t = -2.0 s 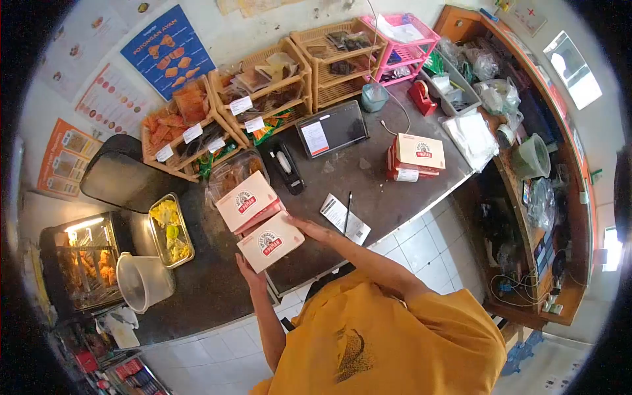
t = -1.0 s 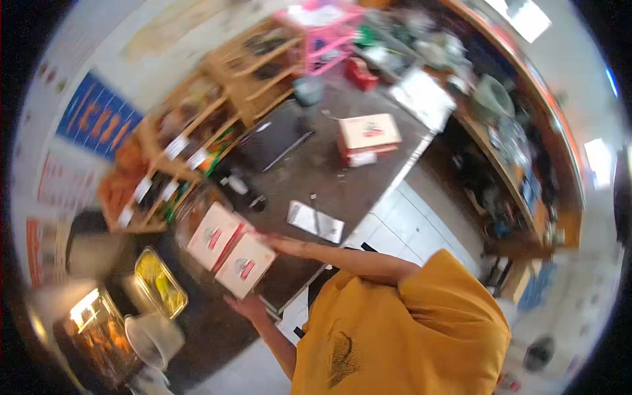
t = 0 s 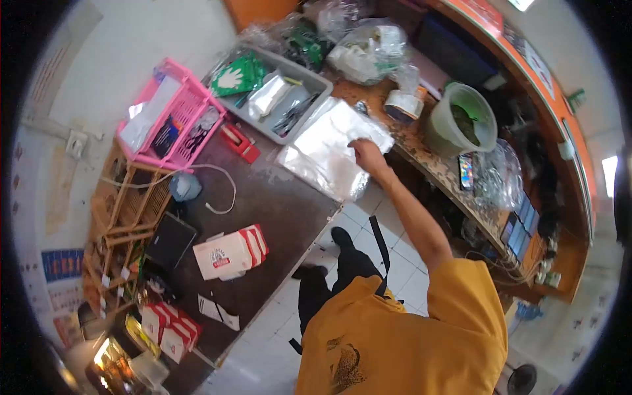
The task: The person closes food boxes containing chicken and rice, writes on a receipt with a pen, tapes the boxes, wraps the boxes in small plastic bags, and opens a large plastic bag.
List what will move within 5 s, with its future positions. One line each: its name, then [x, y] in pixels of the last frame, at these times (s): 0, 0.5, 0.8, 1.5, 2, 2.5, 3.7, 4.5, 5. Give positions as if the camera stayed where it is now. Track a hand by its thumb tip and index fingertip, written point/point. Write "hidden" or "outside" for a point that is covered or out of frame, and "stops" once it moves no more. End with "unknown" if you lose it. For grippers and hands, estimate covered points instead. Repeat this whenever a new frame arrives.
red and cream food box: [222, 257] [222, 257] [222, 257] [222, 257] [222, 257] [222, 257] [222, 257] [292, 208] [311, 252]
clear plastic bag: [334, 148] [329, 153] [356, 120] [397, 218] [326, 263] [315, 244] [286, 314] [275, 343] [301, 213]
left hand: [281, 319]/[290, 311] [265, 338]/[266, 324] [307, 255]/[253, 233] [349, 236]/[359, 213] [333, 256]/[331, 254] [315, 272]/[306, 270] [273, 333]/[259, 330] [276, 323]/[270, 317] [270, 239]/[279, 228]
right hand: [360, 154]/[354, 148] [350, 123]/[348, 123] [362, 77]/[358, 74] [483, 171]/[468, 169] [356, 247]/[358, 243] [342, 235]/[342, 233] [290, 278]/[282, 275] [277, 234]/[256, 189] [347, 269]/[293, 238]

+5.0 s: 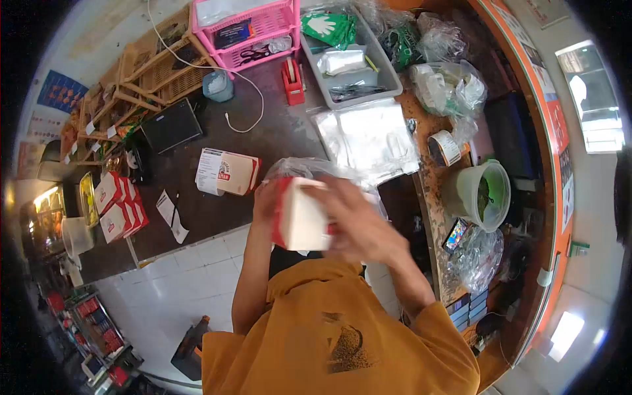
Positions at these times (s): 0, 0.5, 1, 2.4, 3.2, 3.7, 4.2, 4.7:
red and cream food box: [301, 213] [308, 188] [307, 182] [307, 182] [307, 182] hidden hidden hidden
red and cream food box: [233, 173] [233, 173] [233, 173] [233, 173] [194, 190] [282, 187] [284, 179] [246, 185]
clear plastic bag: [311, 175] [303, 184] [300, 186] [277, 190] [294, 178] [295, 182] [276, 182] [273, 189]
curled white paper receipt: [209, 171] [209, 171] [209, 171] [242, 151] [289, 123] stops
left hand: [271, 179]/[284, 175] [276, 205]/[277, 208] [251, 190]/[260, 191] [248, 225]/[255, 219] [231, 210]/[235, 202] [268, 205]/[273, 204] [241, 197]/[250, 192] [233, 212]/[244, 206]
right hand: [334, 247]/[311, 190] [300, 199]/[282, 181] [339, 194]/[336, 185] [239, 138]/[250, 111] [207, 204]/[168, 159] [302, 193]/[274, 170] [274, 201]/[262, 181] [239, 182]/[231, 170]

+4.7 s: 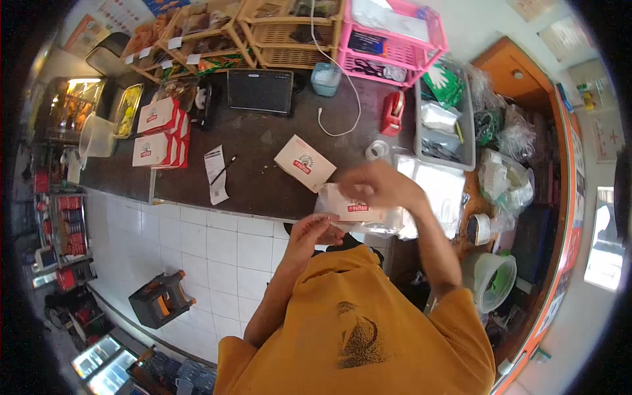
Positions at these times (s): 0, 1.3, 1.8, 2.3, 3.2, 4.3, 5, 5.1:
red and cream food box: [304, 163] [351, 204] [361, 204] stops
clear plastic bag: [355, 209] [364, 206] [361, 201] [375, 194] stops
clear disposable plastic glove: hidden hidden hidden [437, 115] [470, 123] [450, 141] [451, 141] [461, 142]
clear disposable plastic glove: hidden hidden hidden hidden hidden [431, 127] [416, 135] [413, 136]
left hand: [326, 220]/[336, 218] [334, 219]/[338, 212] [327, 204]/[330, 197] [318, 213]/[318, 207] [314, 202]/[313, 197] [441, 141]/[441, 129] [433, 129]/[429, 125] [429, 127]/[426, 123]
right hand: [350, 198]/[343, 182] [373, 232]/[358, 195] [392, 211]/[395, 196] [439, 122]/[444, 122] [486, 121]/[484, 120] [464, 143]/[466, 137] [464, 144]/[465, 143] [475, 146]/[476, 145]

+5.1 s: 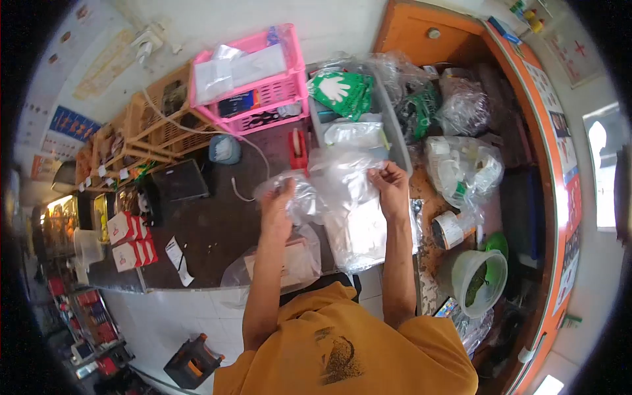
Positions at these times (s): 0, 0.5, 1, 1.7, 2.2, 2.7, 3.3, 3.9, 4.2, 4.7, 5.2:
red and cream food box: [283, 262] [283, 262] [283, 262] [283, 262] [283, 262] [283, 262] [283, 262] [275, 264] [284, 273] [273, 293] [211, 297]
clear plastic bag: [273, 265] [273, 265] [273, 265] [273, 265] [250, 283] [245, 291] [256, 281] [264, 273] [275, 280] [266, 301] [214, 306]
clear disposable plastic glove: [346, 178] [429, 198] [418, 253] [233, 253] [271, 277] hidden hidden hidden hidden hidden hidden
clear disposable plastic glove: [288, 196] [330, 122] [351, 134] stops
left hand: [294, 183]/[293, 179] [353, 125]/[345, 123] [344, 207]/[340, 168] [233, 281]/[220, 272] [223, 290]/[222, 284] [212, 293]/[211, 287] [219, 293]/[212, 274] [281, 284]/[271, 261] [284, 289]/[280, 290] [236, 324]/[230, 326] [157, 306]/[160, 317]
right hand: [367, 173]/[368, 171] [441, 214]/[441, 210] [421, 267]/[424, 260] [253, 259]/[245, 253] [237, 291]/[230, 288] [250, 287]/[246, 281] [273, 283]/[282, 251] [248, 314]/[240, 302] [260, 321]/[255, 312] [319, 254]/[303, 258] [254, 320]/[254, 266]

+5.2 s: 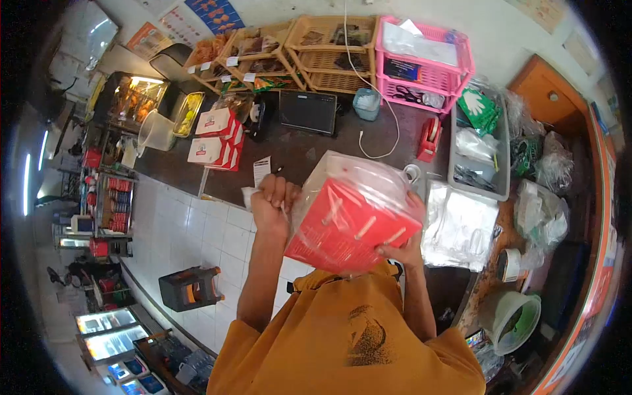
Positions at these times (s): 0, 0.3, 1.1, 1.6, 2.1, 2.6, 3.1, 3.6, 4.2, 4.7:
red and cream food box: [393, 237] [394, 242] [399, 262] [377, 231] hidden hidden hidden hidden hidden hidden
red and cream food box: [360, 227] [360, 231] [360, 248] [346, 220] hidden hidden hidden hidden hidden hidden
red and cream food box: [324, 212] [333, 256] [282, 226] [290, 200] [350, 208] stops
clear plastic bag: [351, 212] [340, 248] [365, 245] [349, 215] [352, 206] [348, 204] [350, 203] [348, 210] stops
thin white zip tie: hidden hidden hidden hidden hidden hidden [369, 153] [357, 183] [351, 196] [345, 208]
left hand: [274, 186]/[268, 199] [280, 289]/[271, 281] [215, 155]/[200, 189] [239, 159]/[229, 187] [356, 206]/[351, 209] [356, 205]/[350, 207] [359, 183]/[361, 184] [361, 187]/[365, 191] [359, 192]/[358, 204] [332, 206]/[338, 204]
right hand: [384, 244]/[405, 193] [385, 216]/[354, 210] [405, 285]/[405, 237] [384, 231]/[380, 180] [384, 218]/[387, 205] [359, 102]/[360, 101] [368, 136]/[370, 129] [360, 200]/[361, 197] [333, 219]/[339, 211] [337, 217]/[342, 215]

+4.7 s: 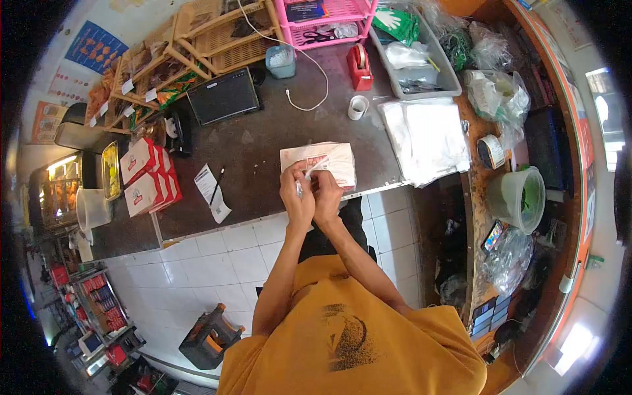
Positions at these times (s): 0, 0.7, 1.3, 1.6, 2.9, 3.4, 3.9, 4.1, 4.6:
curled white paper receipt: [357, 108] [357, 108] [357, 108] [357, 108] [357, 108] [357, 108] [350, 102] [349, 127] [340, 174]
left hand: [301, 170]/[305, 166] [300, 174]/[305, 167] [301, 175]/[304, 168] [301, 175]/[305, 170] [300, 175]/[304, 170] [308, 179]/[307, 170] [330, 142]/[324, 131] [342, 118]/[343, 117] [330, 152]/[329, 139]
right hand: [310, 182]/[314, 177] [324, 169]/[325, 167] [322, 172]/[325, 168] [324, 173]/[324, 169] [318, 177]/[319, 171] [317, 159]/[322, 149] [357, 102]/[360, 97] [370, 128]/[367, 129] [350, 185]/[364, 188]

